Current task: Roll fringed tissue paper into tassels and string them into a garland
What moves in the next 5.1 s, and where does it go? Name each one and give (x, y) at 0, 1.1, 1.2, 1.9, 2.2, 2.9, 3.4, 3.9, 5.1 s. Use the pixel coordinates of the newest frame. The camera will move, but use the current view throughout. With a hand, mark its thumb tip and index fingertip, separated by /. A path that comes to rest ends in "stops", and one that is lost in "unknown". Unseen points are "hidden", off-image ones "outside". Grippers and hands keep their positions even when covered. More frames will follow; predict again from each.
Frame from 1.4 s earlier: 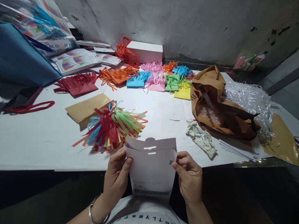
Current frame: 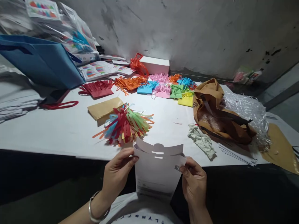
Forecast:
white printed card packaging sleeve: (157, 170) (160, 168) (159, 168) (158, 169) (159, 171) (159, 174) (166, 177) stops
left hand: (136, 158)/(134, 153) (135, 154)/(132, 146) (135, 153)/(132, 146) (135, 154)/(132, 146) (136, 157)/(132, 149) (133, 161)/(129, 154) (141, 167)/(140, 166) (148, 178)/(142, 156) (146, 170)/(146, 160)
right hand: (180, 167)/(183, 164) (186, 172)/(191, 165) (184, 172)/(189, 169) (183, 167)/(187, 170) (184, 166)/(189, 171) (184, 168)/(185, 170) (192, 166)/(196, 165) (189, 167)/(194, 169) (189, 163)/(193, 167)

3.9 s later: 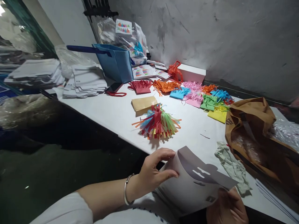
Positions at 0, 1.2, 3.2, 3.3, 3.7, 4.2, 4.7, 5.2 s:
white printed card packaging sleeve: (192, 183) (192, 185) (187, 172) (186, 170) (188, 169) (187, 166) (184, 164) (182, 166)
left hand: (178, 179)/(175, 156) (176, 170)/(179, 161) (174, 145)/(170, 154) (173, 144)/(172, 150) (177, 146)/(183, 145) (185, 150)/(189, 150) (192, 144)/(197, 141) (199, 148)/(203, 143)

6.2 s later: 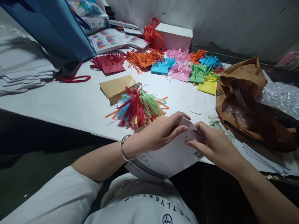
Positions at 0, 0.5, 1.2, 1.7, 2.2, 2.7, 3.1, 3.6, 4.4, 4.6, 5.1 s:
white printed card packaging sleeve: (167, 156) (167, 155) (166, 155) (166, 155) (168, 155) (167, 157) (165, 158) (166, 160) (166, 161) (165, 162) (168, 162)
left hand: (188, 128)/(189, 122) (187, 127)/(190, 124) (188, 126)/(189, 124) (191, 129)/(188, 126) (195, 135)/(195, 130) (192, 135)/(194, 132) (192, 138)/(194, 134) (194, 140)/(195, 136) (191, 141)/(194, 139) (191, 142)/(194, 139) (192, 144)/(191, 144)
right hand: (189, 140)/(197, 141) (191, 139)/(194, 139) (193, 139)/(194, 135) (195, 138)/(196, 138) (197, 141)/(195, 141) (189, 144)/(190, 146) (193, 146)/(200, 148) (192, 147)/(192, 150) (189, 151)/(188, 153) (189, 150)/(192, 157) (190, 152)/(201, 163)

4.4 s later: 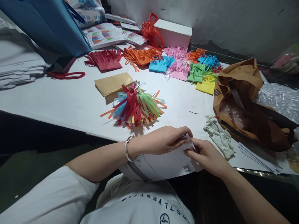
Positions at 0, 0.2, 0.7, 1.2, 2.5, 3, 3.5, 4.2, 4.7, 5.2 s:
white printed card packaging sleeve: (163, 162) (162, 162) (162, 161) (161, 157) (148, 159) (149, 156) (83, 163) (112, 157) stops
folded tan sticker sheet: (114, 84) (114, 84) (114, 84) (114, 84) (114, 84) (114, 84) (114, 84) (83, 73) (131, 130) (165, 145)
left hand: (189, 141)/(191, 140) (188, 142)/(191, 139) (190, 144)/(189, 145) (185, 141)/(185, 139) unknown
right hand: (186, 151)/(185, 153) (187, 150)/(189, 157) (188, 152)/(198, 163) (195, 163)/(196, 174) (198, 166)/(187, 162) (178, 163)/(166, 166) (120, 75)/(121, 77) (94, 66)/(88, 60) (141, 120)/(140, 119) (182, 129)/(176, 128)

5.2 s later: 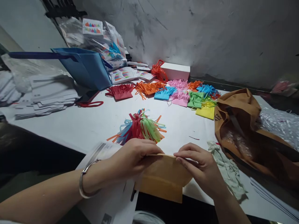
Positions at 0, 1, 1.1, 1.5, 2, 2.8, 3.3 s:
white printed card packaging sleeve: (107, 187) (107, 187) (107, 187) (107, 187) (134, 168) (163, 186) (164, 186)
folded tan sticker sheet: (163, 177) (174, 168) (174, 169) (175, 169) (182, 145) stops
left hand: (160, 156)/(164, 160) (175, 147)/(174, 151) (177, 149)/(176, 152) (176, 147)/(175, 150) (182, 130)/(178, 111) (165, 147)/(163, 152) (161, 147)/(160, 152)
right hand: (178, 159)/(173, 157) (192, 153)/(189, 149) (190, 153)/(187, 148) (192, 154)/(189, 153) (180, 166)/(199, 145) (177, 167)/(177, 170) (175, 159)/(181, 148)

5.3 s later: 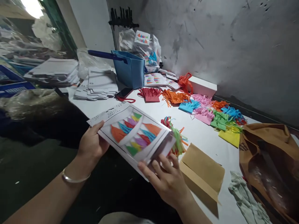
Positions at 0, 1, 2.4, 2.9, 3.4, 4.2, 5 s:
white printed card packaging sleeve: (132, 134) (126, 127) (159, 204) (169, 209) (209, 197) (175, 203) (179, 206)
multicolored tissue tassel bunch: (176, 136) (152, 151) hidden hidden (223, 185) (176, 191) (176, 195)
left hand: (105, 118)/(109, 117) (131, 131)/(136, 125) (133, 184)/(144, 172) (135, 200)/(145, 186) (152, 222)/(166, 188) unknown
right hand: (154, 173)/(138, 166) (157, 165)/(142, 157) (175, 196)/(175, 190) unknown

